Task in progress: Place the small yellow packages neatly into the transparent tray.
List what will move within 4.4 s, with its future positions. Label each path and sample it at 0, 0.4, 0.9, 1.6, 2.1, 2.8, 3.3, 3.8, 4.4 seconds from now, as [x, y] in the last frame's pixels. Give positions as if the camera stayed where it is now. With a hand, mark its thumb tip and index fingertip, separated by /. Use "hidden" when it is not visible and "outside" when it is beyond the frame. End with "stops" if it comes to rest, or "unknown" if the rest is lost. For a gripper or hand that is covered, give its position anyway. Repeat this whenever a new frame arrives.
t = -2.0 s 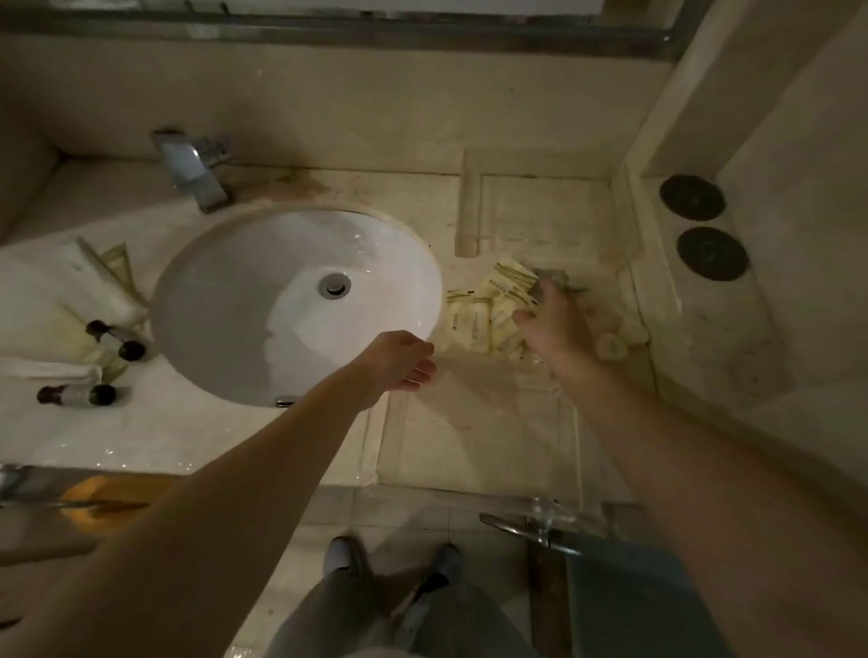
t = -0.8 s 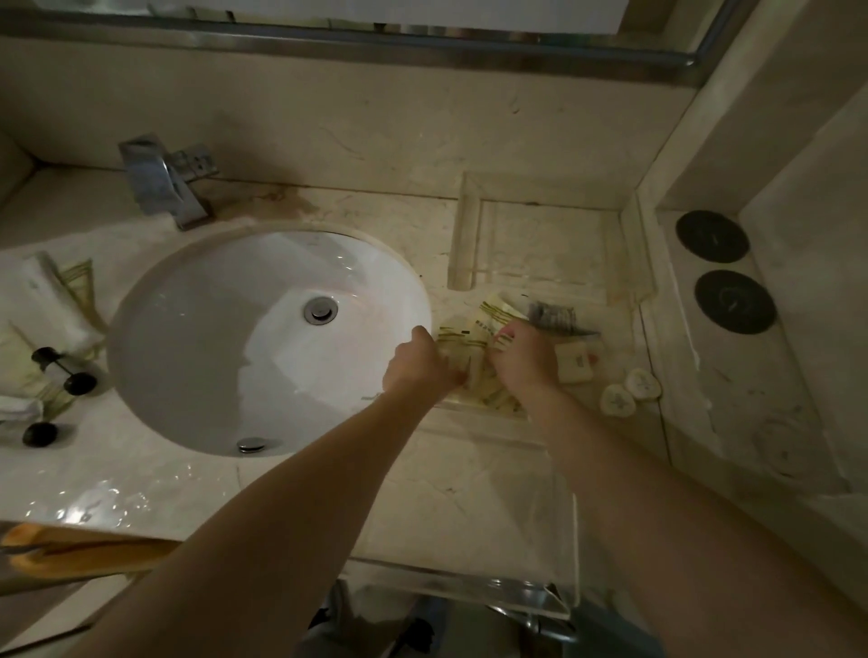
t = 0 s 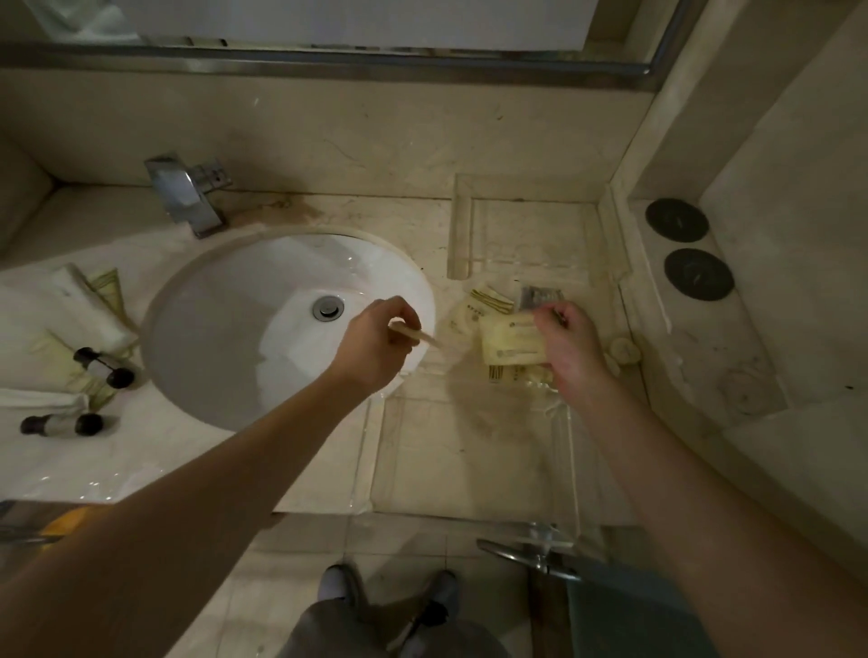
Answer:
small yellow packet: [418, 335] [401, 364] [403, 391] [406, 414] [422, 435] [424, 424] [431, 423] [429, 430] [429, 430]
small yellow packet: [513, 339] [512, 359] [500, 389] [503, 412] [481, 476] [419, 485] stops
left hand: [399, 340]/[415, 331] [374, 371]/[403, 361] [392, 389]/[386, 371] [398, 394]/[412, 383] [423, 408]/[443, 407] [384, 404]/[414, 387] [415, 439]/[424, 407] [445, 372]/[443, 357] [482, 321]/[464, 299]
right hand: [531, 309]/[529, 310] [507, 363]/[500, 341] [486, 366]/[474, 377] [512, 402]/[513, 384] [499, 479]/[509, 459] [457, 486]/[456, 493] [443, 475]/[449, 481] [505, 413]/[511, 426] [542, 360]/[561, 360]

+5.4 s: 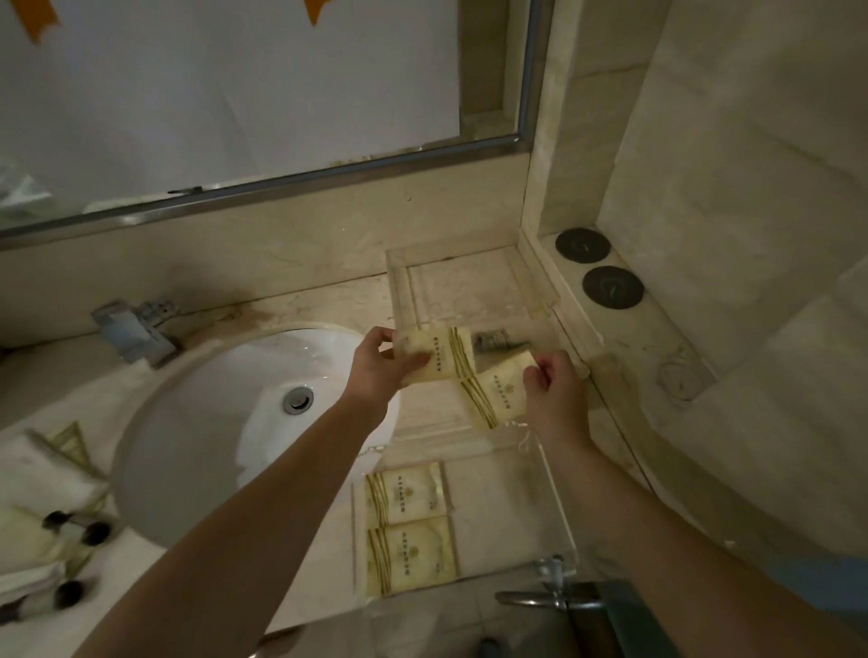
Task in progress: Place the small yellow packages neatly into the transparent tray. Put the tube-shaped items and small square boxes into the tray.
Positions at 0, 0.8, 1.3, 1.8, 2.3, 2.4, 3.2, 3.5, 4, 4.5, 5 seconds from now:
small yellow packet: [437, 354] [439, 429] [452, 451] [471, 461] [506, 474] [505, 475] [485, 481] stops
small yellow packet: [500, 389] [510, 469] [481, 542] [488, 534] [494, 537] stops
dark tube and razor in clear wrapper: [494, 341] [494, 341] [494, 341] [494, 341] [494, 341] [494, 341] [494, 341] [506, 341] [503, 337] [461, 343] [441, 337]
small square cream box: [511, 372] [511, 372] [511, 372] [511, 372] [511, 372] [511, 372] [511, 372] [513, 368] [508, 359] [510, 348] [503, 348]
left hand: [428, 359]/[407, 346] [444, 420]/[451, 397] [456, 445]/[453, 421] [463, 444]/[474, 432] [487, 460]/[506, 454] [485, 464]/[500, 455] [478, 376]/[473, 360] [486, 358]/[495, 329] [476, 342]/[490, 322] [435, 347]/[448, 343] [420, 354]/[419, 346]
right hand: [529, 364]/[528, 362] [534, 444]/[531, 429] [507, 524]/[496, 507] [519, 521]/[504, 494] [520, 510]/[522, 484] [522, 510]/[518, 489] [537, 414]/[540, 411] [527, 367]/[535, 354] [521, 356]/[544, 322] [512, 355]/[518, 356] [513, 360]/[510, 333]

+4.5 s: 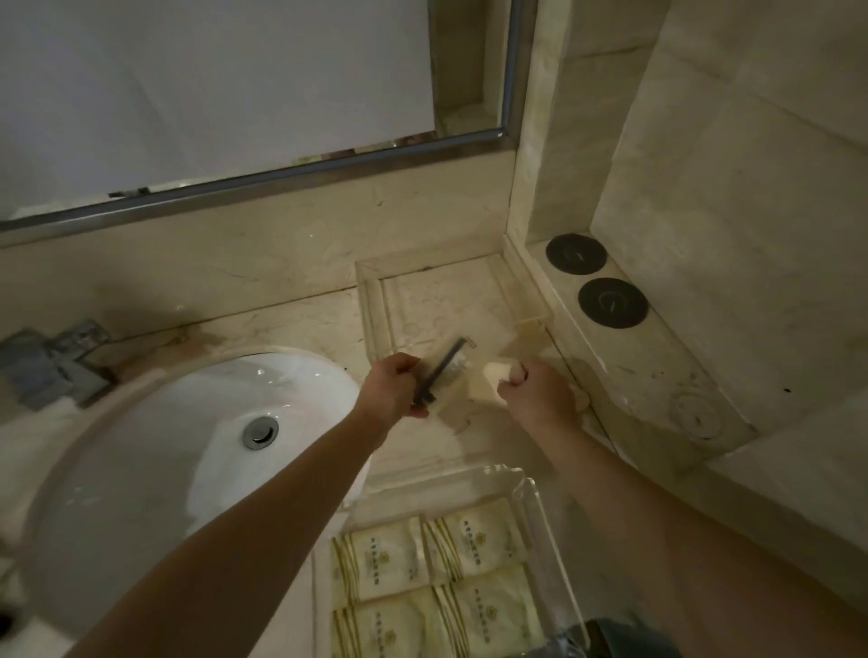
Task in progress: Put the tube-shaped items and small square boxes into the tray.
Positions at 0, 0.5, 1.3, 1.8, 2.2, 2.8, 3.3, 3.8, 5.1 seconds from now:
dark tube and razor in clear wrapper: [443, 370] [416, 375] [421, 431] [421, 454] [410, 515] [349, 498] [299, 490] [380, 513] [402, 629]
small square cream box: [499, 377] [493, 386] [427, 450] [428, 464] [421, 499] [373, 533] [368, 562] stops
left hand: [412, 379]/[428, 374] [392, 398]/[390, 387] [410, 430]/[409, 443] [383, 400]/[412, 443] [394, 474]/[405, 501] [339, 501]/[339, 499] [273, 521]/[260, 499] [337, 536]/[350, 534] [355, 620]/[352, 593]
right hand: [502, 385]/[509, 386] [505, 402]/[500, 367] [490, 386]/[482, 333] [464, 433]/[466, 395] [471, 476]/[470, 481] [410, 519]/[412, 499] [396, 539]/[411, 513] [405, 460]/[407, 476] [463, 601]/[455, 576]

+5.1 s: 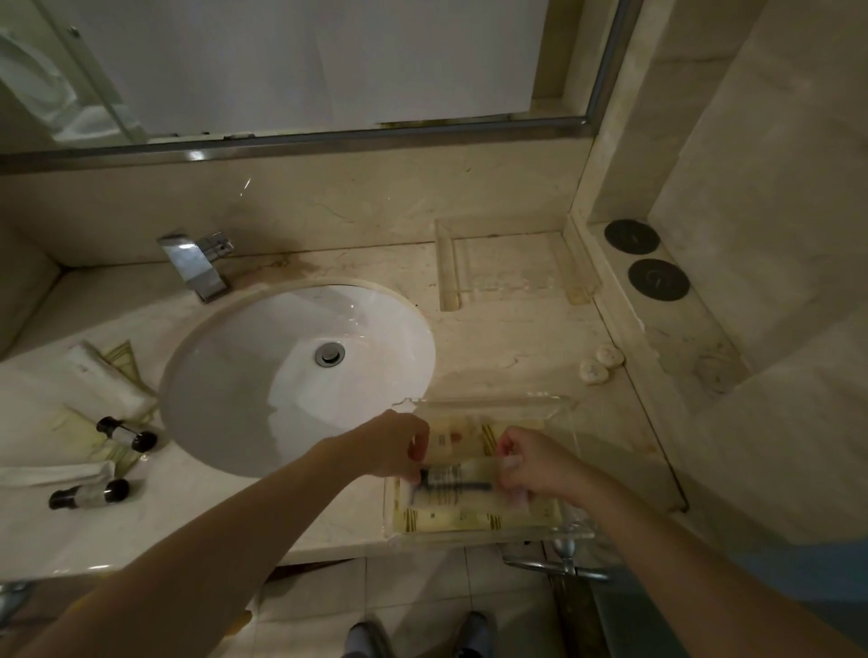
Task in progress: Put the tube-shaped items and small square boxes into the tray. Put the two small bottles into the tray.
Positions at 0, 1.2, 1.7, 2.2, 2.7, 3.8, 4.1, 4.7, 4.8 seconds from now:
small dark bottle with white label: [126, 434] [126, 434] [126, 434] [117, 426] [131, 421] [399, 294] [510, 325] [582, 379] [582, 384]
small dark bottle with cream label: [88, 495] [88, 495] [88, 495] [88, 495] [90, 484] [344, 291] [461, 316] [542, 350] [543, 353]
left hand: [417, 477]/[417, 458] [359, 397]/[348, 388] [94, 470]/[83, 478] [52, 468]/[40, 464] [73, 497]/[79, 475] [343, 279]/[368, 280] [456, 301]/[484, 303] [546, 335]/[561, 336] [548, 338]/[564, 341]
right hand: [501, 482]/[497, 462] [472, 386]/[478, 390] [219, 418]/[228, 423] [90, 426]/[106, 412] [109, 430]/[126, 415] [395, 283]/[380, 268] [502, 307]/[495, 297] [592, 351]/[571, 335] [590, 358]/[572, 339]

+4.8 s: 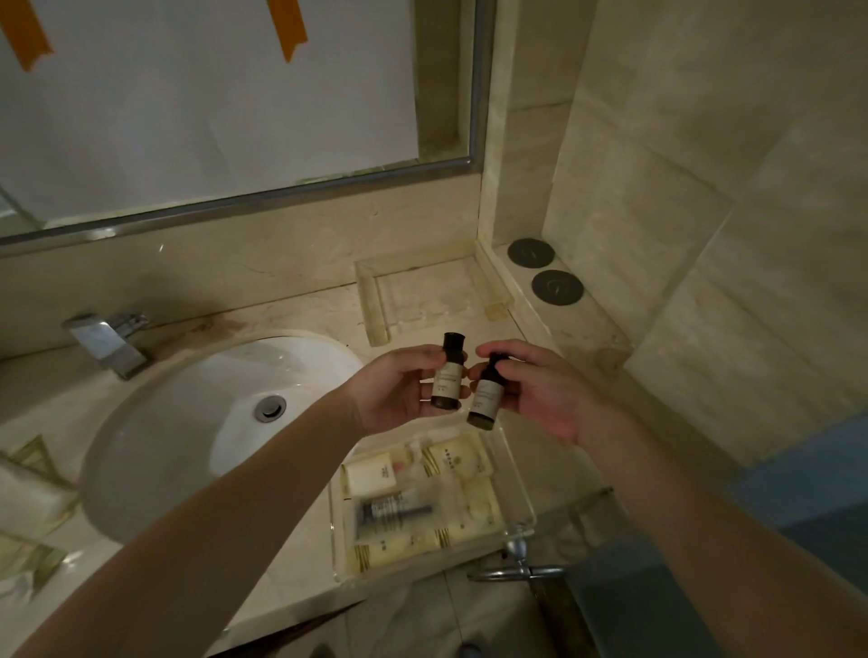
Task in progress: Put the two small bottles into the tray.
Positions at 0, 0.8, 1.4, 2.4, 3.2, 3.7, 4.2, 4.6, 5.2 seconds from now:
small dark bottle with white label: [488, 393] [458, 437] [447, 439] [453, 437] stops
small dark bottle with cream label: [449, 372] [407, 407] [401, 421] [444, 389] [454, 449] [450, 458] [450, 457] [457, 457] [457, 457]
small round white box: [515, 378] [515, 378] [515, 378] [515, 378] [515, 378] [515, 378] [515, 378] [515, 378] [496, 363]
left hand: [449, 358]/[467, 358] [405, 399]/[422, 393] [389, 429]/[410, 410] [417, 398]/[427, 380] [433, 455]/[433, 444] [435, 470]/[427, 455] [431, 469]/[423, 448] [422, 414]/[409, 406] [521, 373]/[512, 368]
right hand: [493, 368]/[473, 354] [476, 437]/[471, 425] [471, 440]/[462, 423] [463, 379]/[456, 385] [468, 451]/[466, 437] [464, 455]/[469, 436] [463, 456]/[474, 438] [513, 390]/[519, 375] [520, 369]/[514, 354]

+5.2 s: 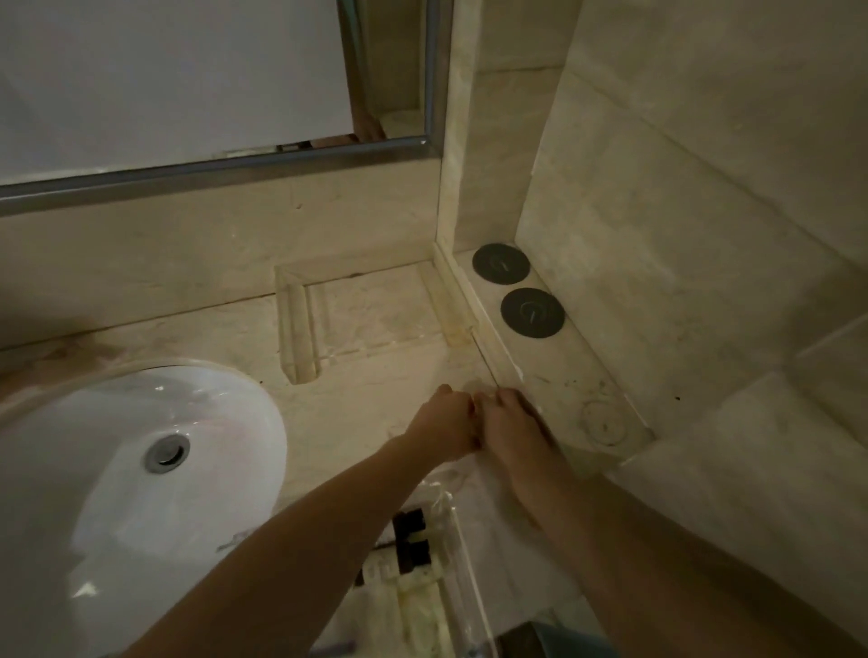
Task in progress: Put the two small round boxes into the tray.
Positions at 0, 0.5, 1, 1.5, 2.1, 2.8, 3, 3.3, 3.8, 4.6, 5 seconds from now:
small round white box: [450, 419] [427, 402] [377, 432] [315, 540] [317, 561] [329, 601] [351, 613] [396, 624] outside outside hidden
small round white box: [485, 412] [478, 412] [451, 415] [435, 477] [443, 563] [427, 596] [433, 591] [431, 591] [431, 591] [431, 591] hidden
left hand: [484, 428]/[473, 417] [444, 423]/[438, 397] [389, 454]/[397, 408] [347, 552]/[348, 462] [331, 550]/[339, 506] [338, 596]/[358, 551] [356, 611]/[378, 560] [399, 626]/[403, 552] [387, 610]/[388, 549] [205, 533]/[214, 505] outside
right hand: [483, 422]/[476, 398] [475, 418]/[483, 405] [407, 438]/[446, 398] [389, 509]/[429, 457] [439, 557]/[458, 545] [422, 595]/[435, 574] [436, 588]/[452, 553] [408, 564]/[397, 547] [440, 637]/[434, 608] [350, 554]/[357, 551] outside

